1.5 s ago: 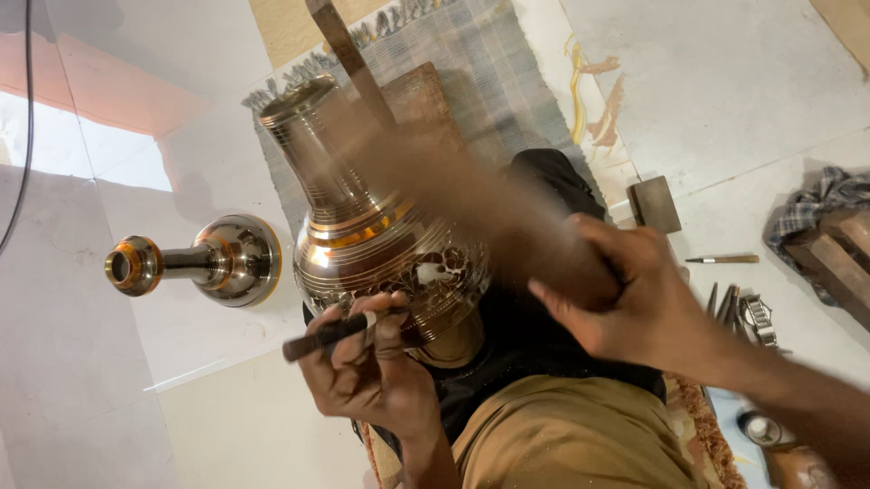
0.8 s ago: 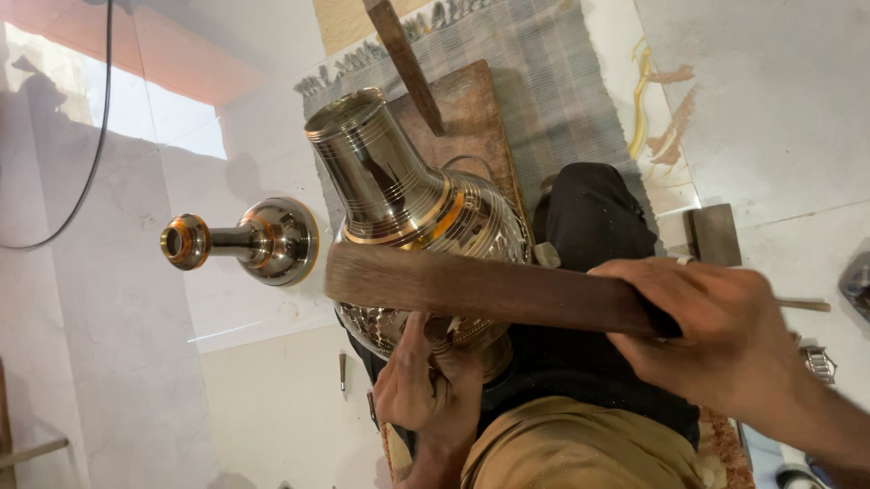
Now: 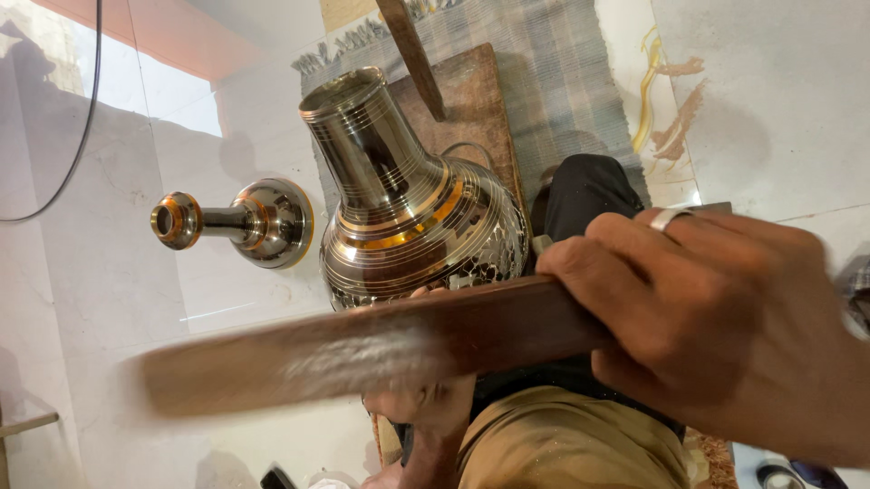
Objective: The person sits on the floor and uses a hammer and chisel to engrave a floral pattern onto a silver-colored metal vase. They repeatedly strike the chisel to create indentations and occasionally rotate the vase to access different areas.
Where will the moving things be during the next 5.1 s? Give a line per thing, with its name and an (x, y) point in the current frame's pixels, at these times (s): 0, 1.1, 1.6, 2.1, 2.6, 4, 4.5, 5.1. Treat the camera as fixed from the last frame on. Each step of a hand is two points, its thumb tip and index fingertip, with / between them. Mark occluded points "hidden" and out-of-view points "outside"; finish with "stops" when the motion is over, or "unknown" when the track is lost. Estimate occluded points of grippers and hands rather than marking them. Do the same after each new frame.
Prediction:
flat wooden mallet stick: (401, 345) (397, 350) (397, 335) (397, 354) (499, 206) (295, 369) (304, 361) (295, 352)
left hand: (460, 315)/(443, 301) (455, 320)/(440, 308) (458, 322)/(436, 304) (459, 325)/(434, 305) (405, 298)/(379, 278) (460, 305)/(422, 298) (450, 305)/(411, 298) (437, 319)/(407, 305)
right hand: (603, 332)/(569, 258) (599, 340)/(563, 284) (582, 337)/(552, 261) (592, 343)/(561, 272) (549, 308)/(559, 283) (511, 309)/(493, 259) (507, 311)/(495, 258) (547, 314)/(514, 243)

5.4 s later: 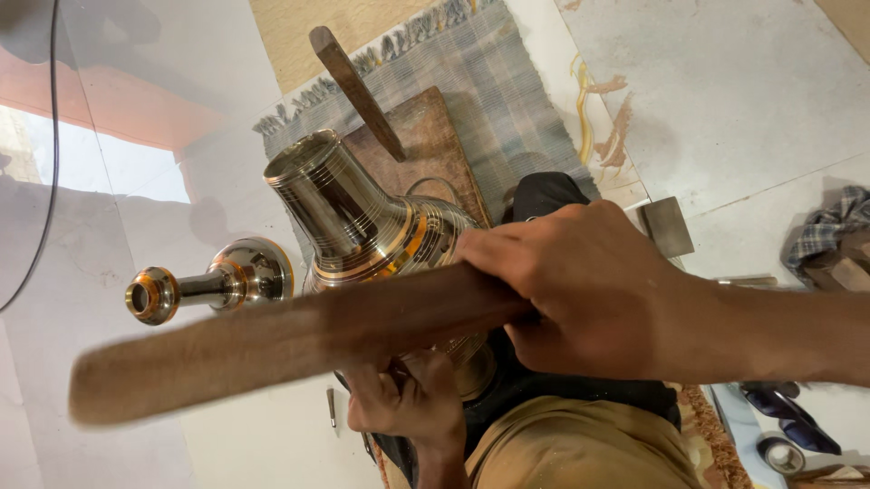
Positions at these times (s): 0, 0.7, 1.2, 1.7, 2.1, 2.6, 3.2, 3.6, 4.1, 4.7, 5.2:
flat wooden mallet stick: (319, 334) (254, 287) (243, 310) (327, 317) (324, 301) (248, 248) (361, 282) (322, 143) (341, 218) (311, 216) (363, 233)
dark-handled engraving chisel: hidden hidden hidden hidden hidden (403, 308) (402, 294) (401, 287) (396, 277) (389, 273) (397, 279)
left hand: (409, 350)/(366, 320) (405, 343)/(348, 308) (413, 347)/(356, 306) (419, 345)/(368, 300) (416, 340)/(376, 296) (407, 335)/(374, 286) (404, 339)/(383, 283) (399, 315)/(376, 265) (402, 331)/(372, 263) (395, 320)/(363, 263) (395, 310)/(373, 262)
right hand: (521, 324)/(480, 277) (495, 283)/(451, 244) (484, 290)/(430, 245) (510, 286)/(478, 251) (513, 283)/(476, 233) (514, 278)/(477, 238) (544, 274)/(520, 245) (499, 248)/(503, 226) (506, 260)/(478, 219) (479, 232)/(450, 202) (519, 235)/(480, 200)

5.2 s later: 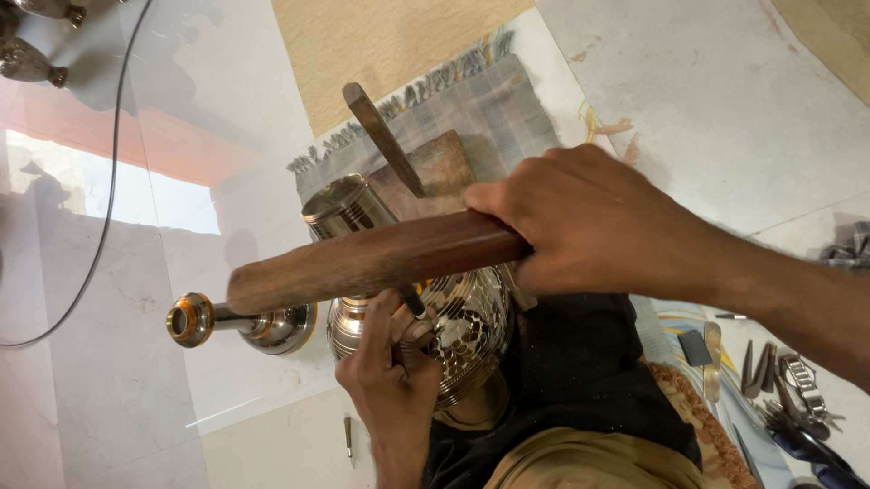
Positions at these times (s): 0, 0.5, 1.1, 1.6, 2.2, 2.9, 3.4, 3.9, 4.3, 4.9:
flat wooden mallet stick: (383, 258) (363, 216) (383, 206) (404, 219) (431, 185) (445, 201) (461, 234) (468, 215) (497, 176) (544, 239)
dark-handled engraving chisel: (412, 302) (411, 288) (420, 293) (427, 291) (431, 293) (435, 294) (434, 296) (435, 297) (436, 301) (438, 304)
left hand: (409, 331)/(390, 285) (406, 338)/(398, 280) (405, 343)/(402, 274) (410, 320)/(411, 272) (413, 317)/(415, 274) (406, 335)/(420, 275) (405, 345)/(421, 279) (406, 352)/(420, 280) (403, 340)/(422, 278) (402, 342)/(425, 283)
right hand: (524, 265)/(489, 232) (518, 274)/(492, 233) (525, 275)/(510, 244) (535, 276)/(519, 252) (548, 282)/(541, 254) (551, 276)/(544, 251) (557, 275)/(557, 251) (560, 277)/(555, 253) (554, 286)/(543, 248) (575, 316)/(579, 289)

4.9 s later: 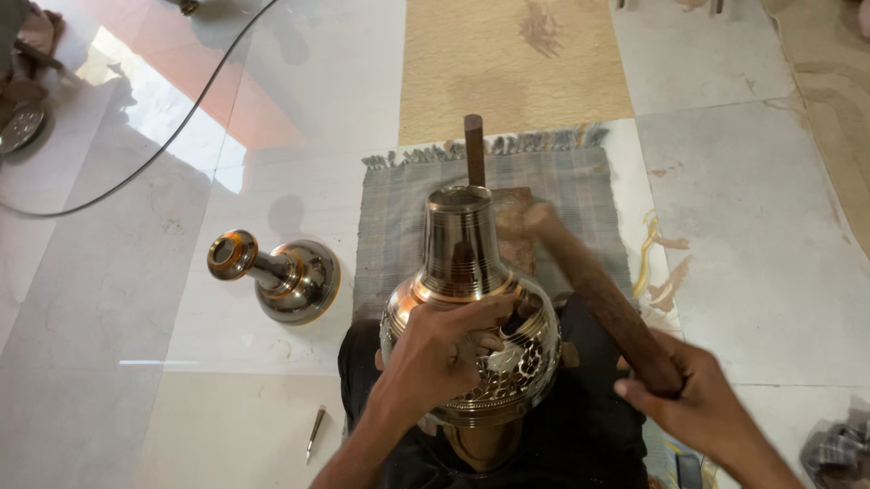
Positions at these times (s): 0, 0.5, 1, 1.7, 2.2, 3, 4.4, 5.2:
flat wooden mallet stick: (605, 302) (640, 286) (616, 311) (647, 276) (645, 318) (675, 383) (426, 394) (440, 378)
dark-handled engraving chisel: (514, 321) (514, 311) (507, 312) (511, 319) (515, 324) (441, 352) hidden hidden
large engraved silver vase: (468, 302) (468, 302) (468, 302) (468, 302) (468, 302) (448, 314) stops
left hand: (463, 343)/(511, 297) (464, 327)/(510, 288) (452, 338)/(499, 295) (475, 329)/(510, 300) (478, 331)/(519, 306) (459, 370)/(440, 337) (478, 386)/(446, 363) (463, 382)/(465, 367)
right hand: (614, 381)/(622, 358) (653, 353)/(670, 336) (620, 391)/(635, 368) (648, 362)/(663, 343) (670, 377)/(684, 348) (643, 441)/(652, 408) (631, 458)/(592, 371) (654, 456)/(633, 375)

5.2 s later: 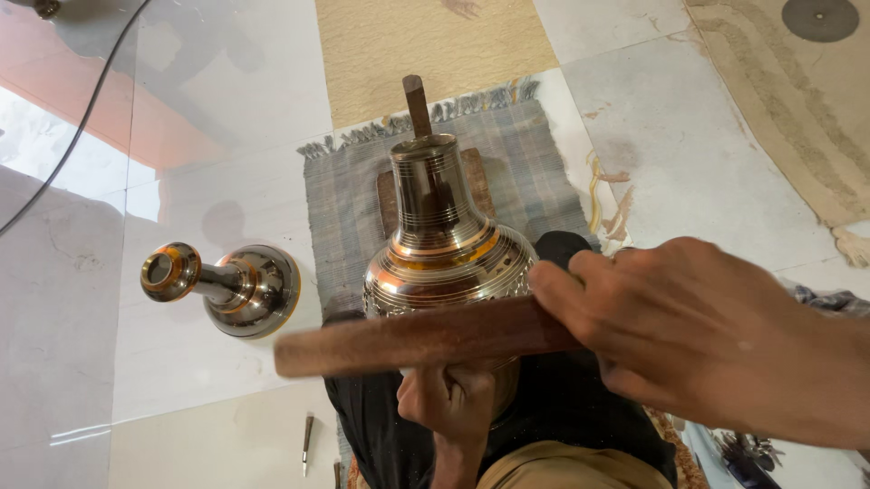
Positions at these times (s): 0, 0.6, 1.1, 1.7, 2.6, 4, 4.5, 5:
flat wooden mallet stick: (435, 337) (411, 331) (426, 312) (437, 306) (499, 268) (564, 268) (671, 231) (608, 268)
dark-handled engraving chisel: hidden hidden hidden hidden hidden (488, 309) (507, 313) (509, 316)
left hand: (451, 345)/(451, 330) (447, 357)/(447, 324) (439, 347)/(441, 306) (441, 346)/(458, 340) (447, 347)/(466, 315) (471, 323)/(486, 288) (464, 341)/(494, 296) (459, 325)/(500, 302)
right hand: (643, 353)/(611, 291) (607, 340)/(577, 291) (608, 330)/(580, 280) (607, 325)/(579, 276) (621, 337)/(610, 290) (656, 342)/(643, 295) (627, 332)/(636, 323) (663, 341)/(661, 308)

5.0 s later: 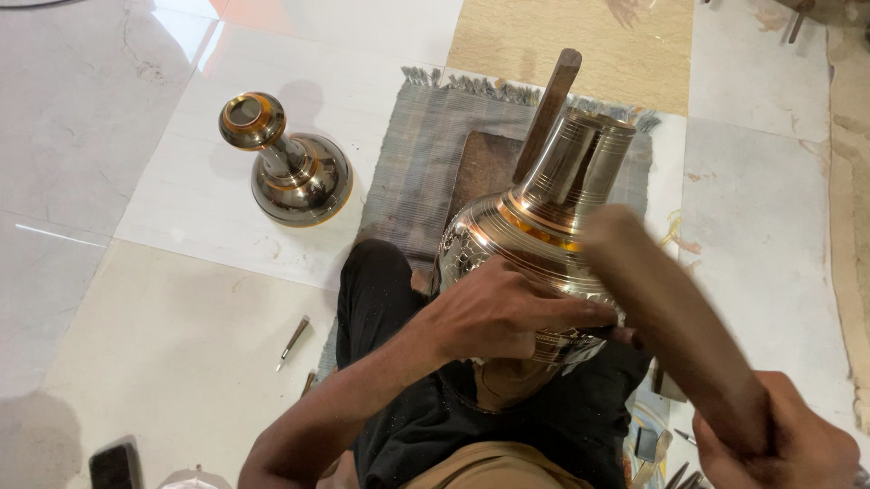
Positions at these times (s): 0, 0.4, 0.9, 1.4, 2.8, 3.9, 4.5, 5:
flat wooden mallet stick: (680, 333) (728, 346) (711, 374) (816, 411) (733, 389) (813, 389) (815, 429) (671, 369)
dark-handled engraving chisel: (606, 333) (613, 336) (630, 345) (631, 355) (631, 350) (626, 341) (610, 336) (598, 329)
left hand: (535, 318)/(616, 315) (545, 322)/(629, 311) (554, 321)/(631, 322) (564, 332)/(647, 332) (567, 318)/(643, 329) (566, 308)/(638, 318) (540, 320)/(617, 313) (527, 320)/(618, 311)
right hand: (703, 422)/(717, 392) (684, 404)/(714, 394) (703, 443)/(740, 412) (696, 442)/(736, 415) (691, 433)/(731, 415) (695, 422)/(734, 411) (705, 446)/(743, 430) (683, 446)/(705, 421)

